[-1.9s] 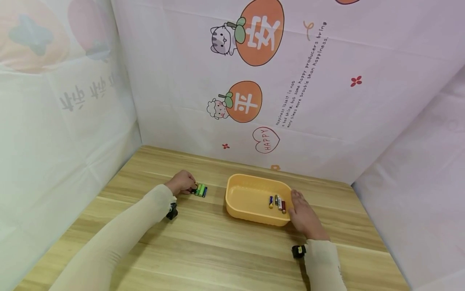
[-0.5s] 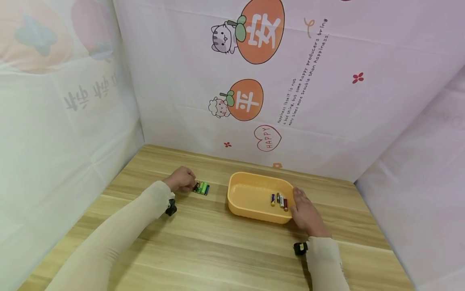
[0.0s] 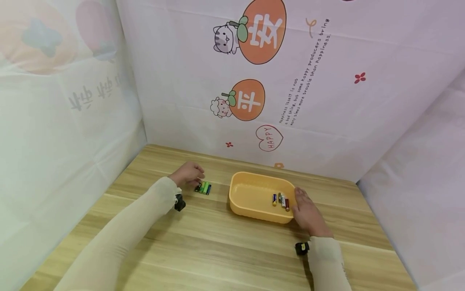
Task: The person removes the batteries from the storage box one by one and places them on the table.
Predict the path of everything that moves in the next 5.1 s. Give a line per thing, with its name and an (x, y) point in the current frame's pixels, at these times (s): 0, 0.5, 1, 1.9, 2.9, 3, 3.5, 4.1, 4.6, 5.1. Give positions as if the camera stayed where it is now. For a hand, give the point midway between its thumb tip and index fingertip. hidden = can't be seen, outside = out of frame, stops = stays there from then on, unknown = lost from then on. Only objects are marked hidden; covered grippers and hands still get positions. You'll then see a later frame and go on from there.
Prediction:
left hand: (208, 174) (217, 171) (235, 171) (262, 183) (269, 192) (269, 193) (273, 197) (274, 196) (274, 198) (278, 201)

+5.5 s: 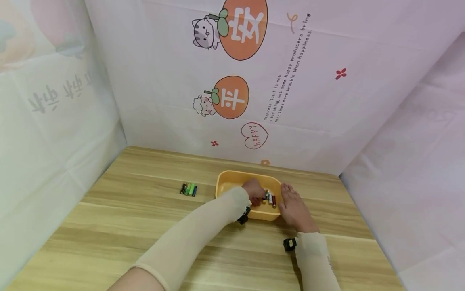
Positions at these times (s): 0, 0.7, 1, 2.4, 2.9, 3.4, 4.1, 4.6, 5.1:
blue and yellow battery: (263, 198) hidden hidden (258, 191) (256, 188) (253, 186) (244, 184) (235, 182) (227, 181)
left hand: (268, 198) (260, 198) (259, 196) (265, 190) (263, 187) (260, 184) (251, 181) (243, 179) (234, 179)

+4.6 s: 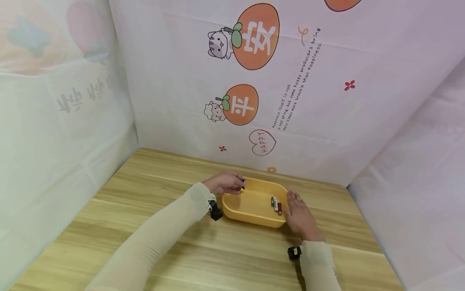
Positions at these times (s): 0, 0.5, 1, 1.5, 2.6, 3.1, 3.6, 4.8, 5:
blue and yellow battery: (243, 186) (234, 185) (225, 185) (216, 183) (193, 183) (188, 185) stops
left hand: (250, 183) (241, 183) (233, 182) (223, 182) (199, 180) (193, 183) stops

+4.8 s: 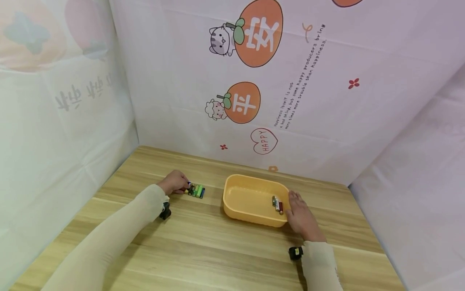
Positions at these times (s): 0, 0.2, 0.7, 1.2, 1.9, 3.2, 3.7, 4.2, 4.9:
left hand: (194, 186) (194, 185) (191, 184) (191, 180) (204, 170) (230, 169) (242, 174) (248, 178) (259, 182)

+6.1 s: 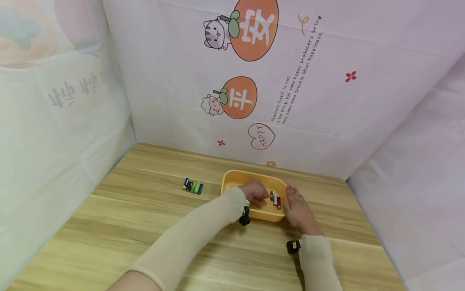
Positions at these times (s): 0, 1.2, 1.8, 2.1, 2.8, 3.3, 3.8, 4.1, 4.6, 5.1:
dark green and gold battery: (272, 196) hidden (272, 203) (271, 204) hidden hidden hidden (263, 198) (260, 195) (258, 191)
left hand: (273, 198) (279, 197) (277, 204) (276, 203) (266, 200) (267, 200) (270, 198) (271, 196) (270, 192) (265, 188)

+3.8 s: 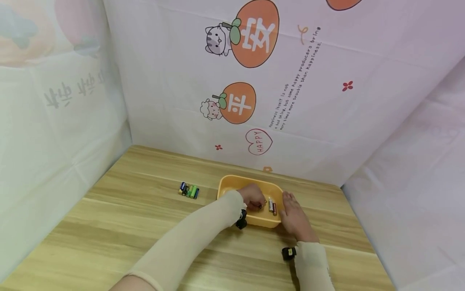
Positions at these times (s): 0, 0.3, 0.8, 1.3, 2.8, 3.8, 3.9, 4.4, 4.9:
dark green and gold battery: hidden (260, 203) (257, 199) (255, 195) (223, 186) (197, 182) (194, 182) (180, 181) (175, 182)
left hand: (267, 203) (268, 201) (267, 197) (262, 193) (232, 182) (204, 178) (201, 178) (189, 175) (183, 177)

